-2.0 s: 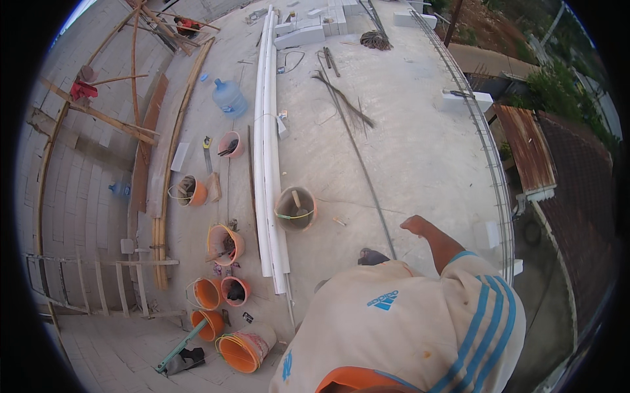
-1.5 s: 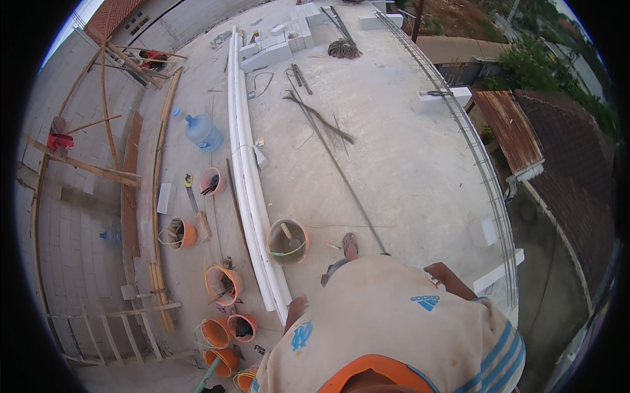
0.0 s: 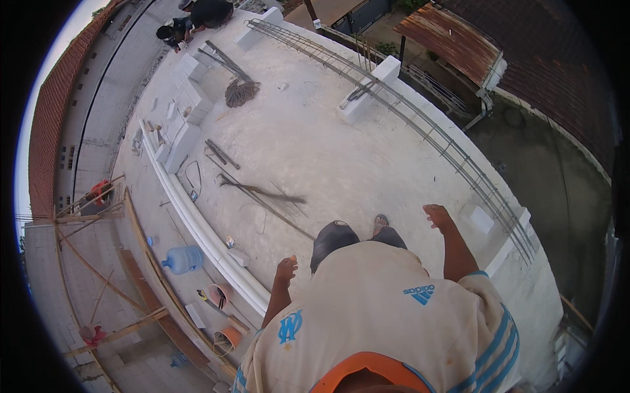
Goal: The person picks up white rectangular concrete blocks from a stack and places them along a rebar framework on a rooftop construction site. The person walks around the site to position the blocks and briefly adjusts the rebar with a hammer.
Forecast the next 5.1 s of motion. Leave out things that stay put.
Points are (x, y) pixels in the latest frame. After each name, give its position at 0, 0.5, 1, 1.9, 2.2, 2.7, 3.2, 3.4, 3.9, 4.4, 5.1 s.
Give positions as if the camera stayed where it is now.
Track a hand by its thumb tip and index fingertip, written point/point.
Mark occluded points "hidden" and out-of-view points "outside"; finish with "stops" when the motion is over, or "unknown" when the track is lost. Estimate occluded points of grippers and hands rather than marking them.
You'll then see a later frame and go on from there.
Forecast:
long steel rebar cage: (418, 123) (418, 123) (418, 123) (418, 123) (418, 123) (418, 123) (418, 123) (418, 123) (418, 123) (377, 96) (373, 94)
dark long-handled pincers: (361, 90) (361, 90) (361, 90) (361, 90) (361, 90) (361, 90) (369, 93) (372, 93) (366, 94) (398, 133) (390, 139)
small silver-tipped hand tool: (346, 102) (346, 102) (346, 102) (346, 102) (346, 102) (346, 102) (353, 99) (355, 101) (358, 83) (387, 127) (382, 137)
left hand: (294, 259)/(295, 260) (274, 198)/(274, 203) (258, 130)/(261, 133) (273, 96)/(269, 101) (293, 69)/(291, 72) (351, 86)/(350, 84) (355, 107)/(357, 95) (350, 106)/(354, 96) (359, 86)/(361, 87) (357, 81)/(356, 78) (361, 83)/(361, 83)
right hand: (425, 207)/(425, 209) (415, 216)/(418, 223) (378, 183)/(380, 191) (322, 122)/(325, 131) (344, 112)/(346, 121) (387, 98)/(392, 100) (369, 90)/(380, 93) (375, 89)/(383, 93) (360, 89)/(368, 92) (393, 134)/(394, 130) (388, 140)/(392, 141)

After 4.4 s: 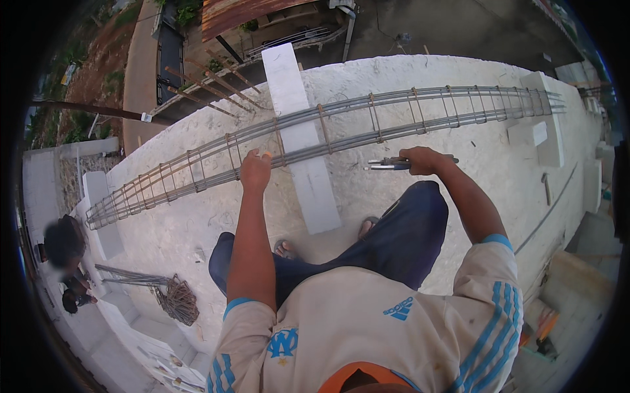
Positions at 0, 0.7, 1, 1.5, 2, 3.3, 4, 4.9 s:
long steel rebar cage: (310, 134) (299, 137) (293, 139) (298, 138) (291, 135) (268, 153) (285, 168) (339, 166)
dark long-handled pincers: (418, 160) (395, 168) stops
small silver-tipped hand tool: (389, 166) (379, 175) (383, 170) stops
left hand: (265, 156)/(256, 151) (275, 151)/(274, 149) (269, 155)/(264, 154) (276, 147)/(277, 147) (263, 202)/(264, 203) (234, 168)/(254, 157) (220, 186)/(236, 162) (245, 189)/(262, 169)
right hand: (414, 168)/(405, 161) (398, 174)/(400, 166) (349, 110)/(355, 104) (326, 115)/(340, 103) (326, 112)/(343, 107) (328, 114)/(355, 108) (351, 169)/(365, 163) (356, 201)/(364, 196)

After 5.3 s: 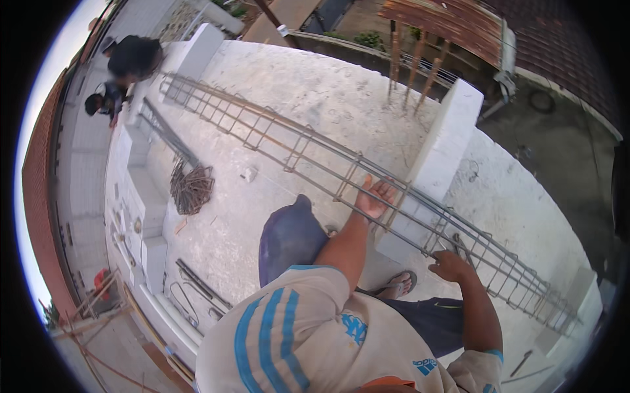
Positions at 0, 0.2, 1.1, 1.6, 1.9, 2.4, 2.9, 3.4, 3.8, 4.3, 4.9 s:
long steel rebar cage: (394, 201) (381, 200) (395, 208) stops
dark long-handled pincers: (463, 249) (463, 249) (463, 249) (463, 249) (463, 249) (462, 248) (459, 251) (470, 263) (464, 289) (456, 363) (446, 360)
left hand: (362, 178)/(380, 180) (361, 183)/(378, 186) (372, 228)/(370, 231) (371, 219)/(372, 220) (356, 229)/(355, 224) (363, 216)/(368, 207) (365, 212)/(365, 209) (359, 211)/(359, 209) (345, 222)/(343, 221) (295, 255)/(294, 253) (198, 346)/(201, 346)
right hand: (430, 267)/(433, 258) (430, 263)/(433, 254) (465, 200)/(468, 198) (465, 302)/(462, 300) (451, 272)/(466, 256) (462, 260)/(469, 246) (458, 264)/(464, 259) (467, 271)/(470, 273) (458, 305)/(460, 307) (450, 366)/(450, 364) (440, 371)/(441, 366)

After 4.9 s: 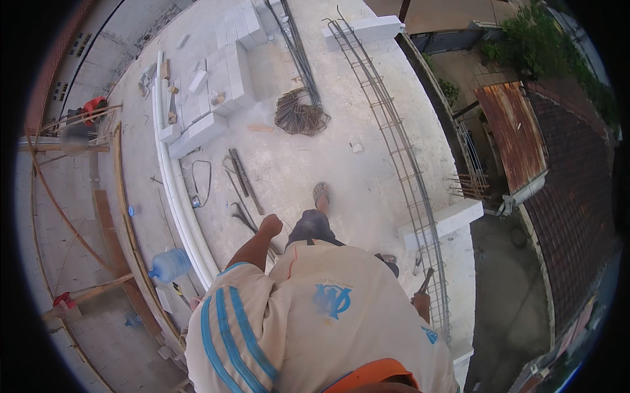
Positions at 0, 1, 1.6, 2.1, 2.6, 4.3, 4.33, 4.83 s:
dark long-handled pincers: (424, 287) (355, 89) (331, 95) (359, 133) (343, 86) (357, 124) (356, 119) (379, 70)
left hand: (277, 219)/(275, 219) (232, 200)/(234, 201) (209, 200)/(210, 200) (213, 156)/(216, 158) (177, 202)/(178, 202) (209, 150)/(212, 151) (210, 152)/(213, 153) (224, 127)/(226, 130)
right hand: (416, 293)/(415, 293) (353, 99)/(356, 100) (331, 105)/(334, 107) (360, 155)/(362, 157) (344, 96)/(346, 96) (355, 133)/(358, 138) (355, 128)/(357, 132) (379, 79)/(381, 82)

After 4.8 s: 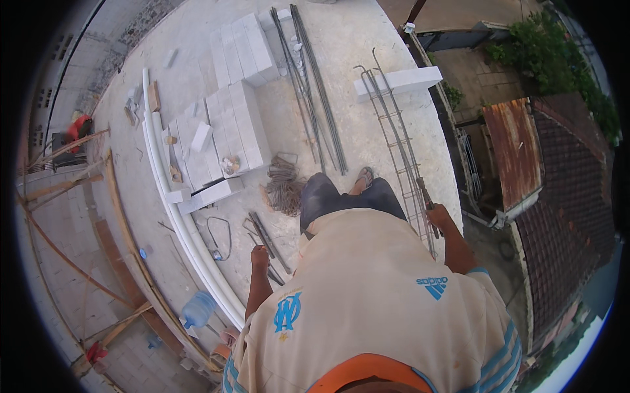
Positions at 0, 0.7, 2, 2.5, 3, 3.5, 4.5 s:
dark long-handled pincers: (428, 204) (440, 202) (433, 169) (441, 121) (450, 141) (451, 145) (442, 128)
left hand: (264, 248)/(265, 247) (275, 208)/(277, 207) (329, 77)/(334, 78) (406, 106)/(408, 108) (415, 128)/(419, 136) (427, 138)/(429, 147) (408, 115)/(403, 116)
right hand: (426, 213)/(426, 214) (438, 213)/(438, 214) (426, 174)/(425, 175) (433, 132)/(435, 132) (447, 154)/(447, 155) (446, 159)/(445, 160) (442, 137)/(443, 141)

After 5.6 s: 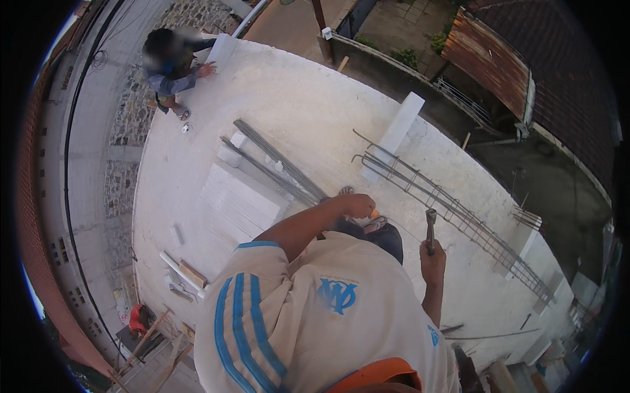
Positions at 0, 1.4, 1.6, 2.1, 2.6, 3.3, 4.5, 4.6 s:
long steel rebar cage: (468, 224) (468, 224) (468, 224) (452, 214) (452, 215) (447, 205) stops
dark long-handled pincers: (431, 234) (396, 237) (397, 234) hidden hidden (404, 219) stops
left hand: (369, 214)/(366, 217) (361, 193)/(361, 195) (366, 186)/(366, 189) (395, 176)/(392, 177) (392, 168)/(391, 166) (349, 157)/(346, 158) (358, 133)/(359, 138) (360, 131)/(361, 136)
right hand: (425, 245)/(425, 248) (395, 246)/(400, 245) (395, 240)/(400, 242) (402, 192)/(407, 189) (399, 183)/(399, 181) (432, 183)/(432, 183) (418, 185)/(418, 186) (419, 186)/(418, 186)

